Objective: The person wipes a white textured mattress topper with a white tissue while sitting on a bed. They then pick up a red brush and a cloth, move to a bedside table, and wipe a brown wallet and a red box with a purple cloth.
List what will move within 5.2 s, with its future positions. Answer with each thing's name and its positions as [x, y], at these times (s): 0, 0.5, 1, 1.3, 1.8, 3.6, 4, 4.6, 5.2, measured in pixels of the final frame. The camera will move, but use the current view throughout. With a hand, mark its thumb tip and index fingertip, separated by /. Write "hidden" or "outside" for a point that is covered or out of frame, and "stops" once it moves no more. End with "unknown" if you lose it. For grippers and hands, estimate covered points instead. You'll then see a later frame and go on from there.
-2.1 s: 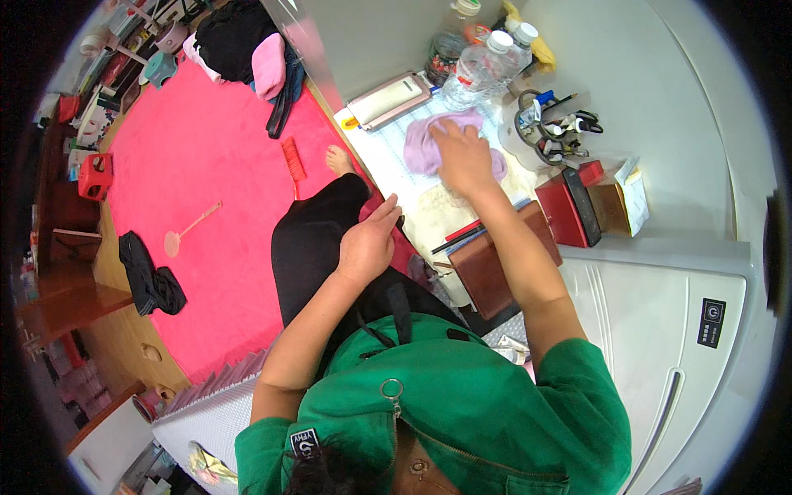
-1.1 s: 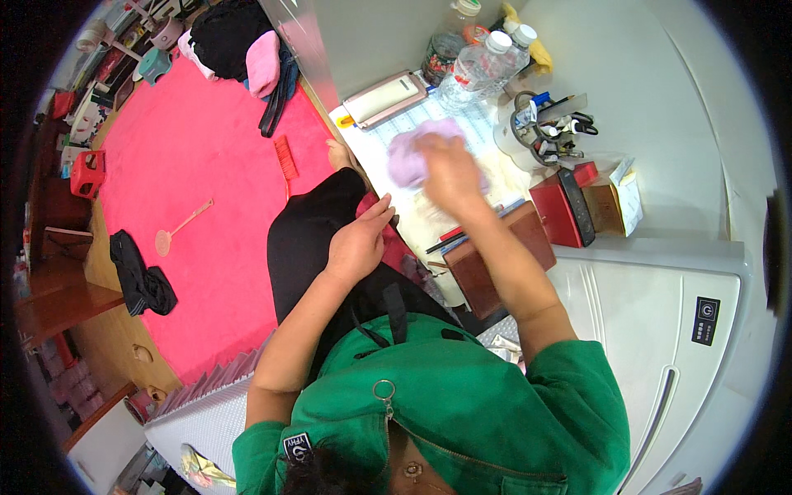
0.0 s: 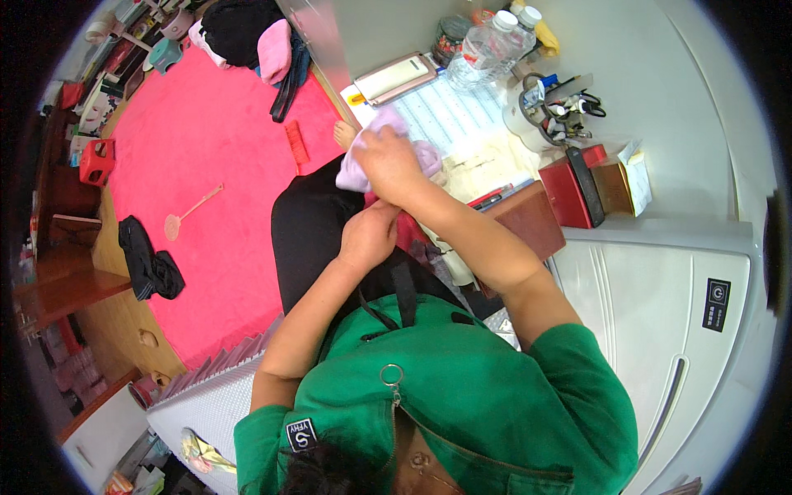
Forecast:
purple cloth: [381, 148] [414, 137] [452, 163] [506, 176] [533, 216] [559, 229] [558, 181] [557, 193] [564, 184]
black remote control: [585, 187] [585, 187] [585, 187] [585, 187] [585, 187] [492, 235] [498, 254] [494, 254] [488, 250]
left hand: [391, 223]/[401, 207] [398, 232]/[408, 218] [403, 240]/[414, 229] [441, 262]/[461, 250] [447, 269]/[473, 258] [465, 239]/[485, 214] [471, 249]/[492, 231] [470, 249]/[490, 235] [461, 248]/[482, 228]
right hand: [372, 164]/[366, 157] [412, 148]/[395, 124] [456, 168]/[440, 158] [526, 190]/[513, 154] [539, 249]/[534, 214] [558, 250]/[576, 222] [562, 202]/[575, 175] [561, 221]/[575, 185] [569, 211]/[586, 171]

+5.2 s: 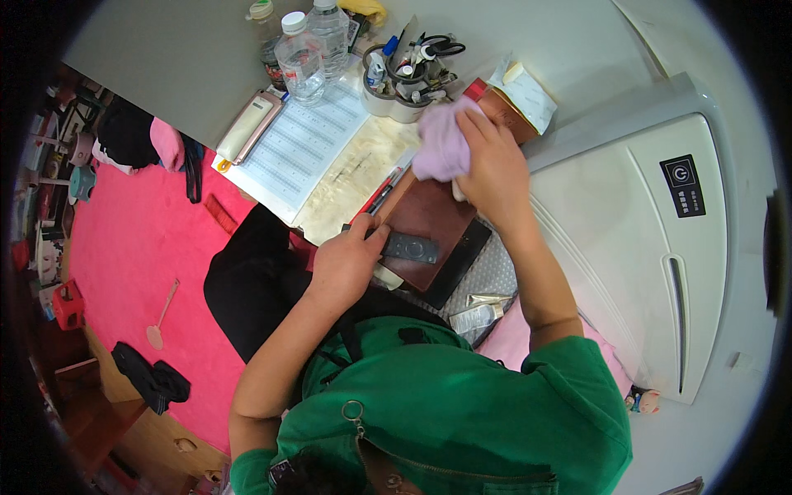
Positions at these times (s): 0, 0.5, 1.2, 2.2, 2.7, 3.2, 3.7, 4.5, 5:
purple cloth: [445, 141] [457, 186] [434, 228] [419, 230] stops
black remote control: [398, 245] [382, 228] [410, 182] [308, 180] stops
gold box with white papers: [515, 101] [515, 101] [515, 101] [515, 101] [504, 94] [490, 98] [280, 145] [272, 144] [272, 144]
red jewelry box: [480, 105] [480, 105] [480, 105] [480, 105] [480, 105] [480, 105] [480, 105] [480, 105] [468, 132]
left hand: [372, 256]/[384, 227] [361, 248]/[360, 216] [385, 203]/[380, 176] [362, 223]/[352, 203] [349, 233]/[345, 218] [334, 235]/[334, 223] [309, 244]/[310, 235] [295, 238]/[302, 232] [310, 245]/[317, 240]
right hand: [465, 165]/[460, 116] [469, 215]/[467, 171] [437, 250]/[437, 217] [492, 134]/[523, 81] [492, 114]/[524, 78] [487, 124]/[512, 71] [309, 165]/[266, 114] [426, 124]/[441, 85] [445, 137]/[487, 91]

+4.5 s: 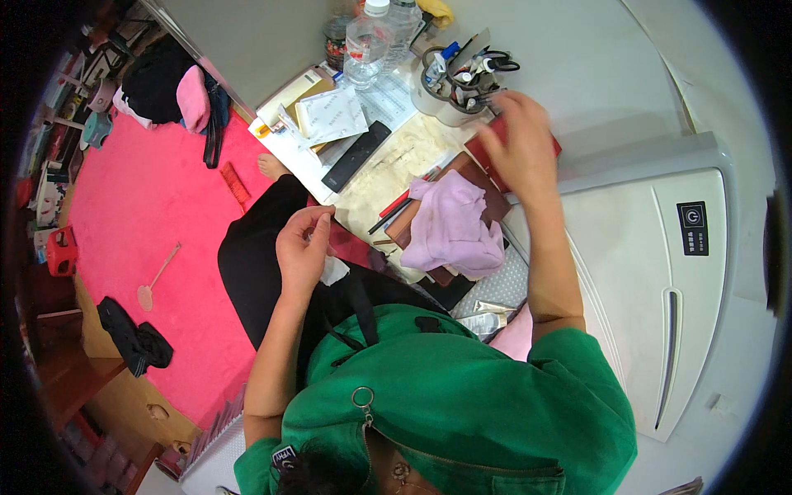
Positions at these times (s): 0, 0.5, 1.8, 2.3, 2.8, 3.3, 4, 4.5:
purple cloth: [450, 226] [450, 226] [450, 226] [450, 226] [450, 226] [450, 226] [517, 135] [501, 137]
red jewelry box: [510, 151] [511, 145] [515, 145] [495, 152] [380, 199] [319, 221] [345, 216] [356, 220]
crumpled white tissue: [333, 270] [345, 279] [340, 284] [403, 248] [348, 294] [314, 314] [334, 306] [338, 310]
left hand: [328, 215]/[335, 211] [343, 224]/[349, 221] [335, 230]/[344, 228] [406, 180]/[418, 182] [359, 233]/[366, 214] [276, 264]/[309, 246] [300, 249]/[339, 247] [307, 253]/[343, 253]
right hand: [479, 130]/[500, 98] [488, 146]/[533, 111] [505, 157]/[537, 93] [505, 181]/[530, 84] [401, 249]/[348, 157] [397, 266]/[394, 176] [515, 159]/[524, 129] [492, 134]/[492, 127]

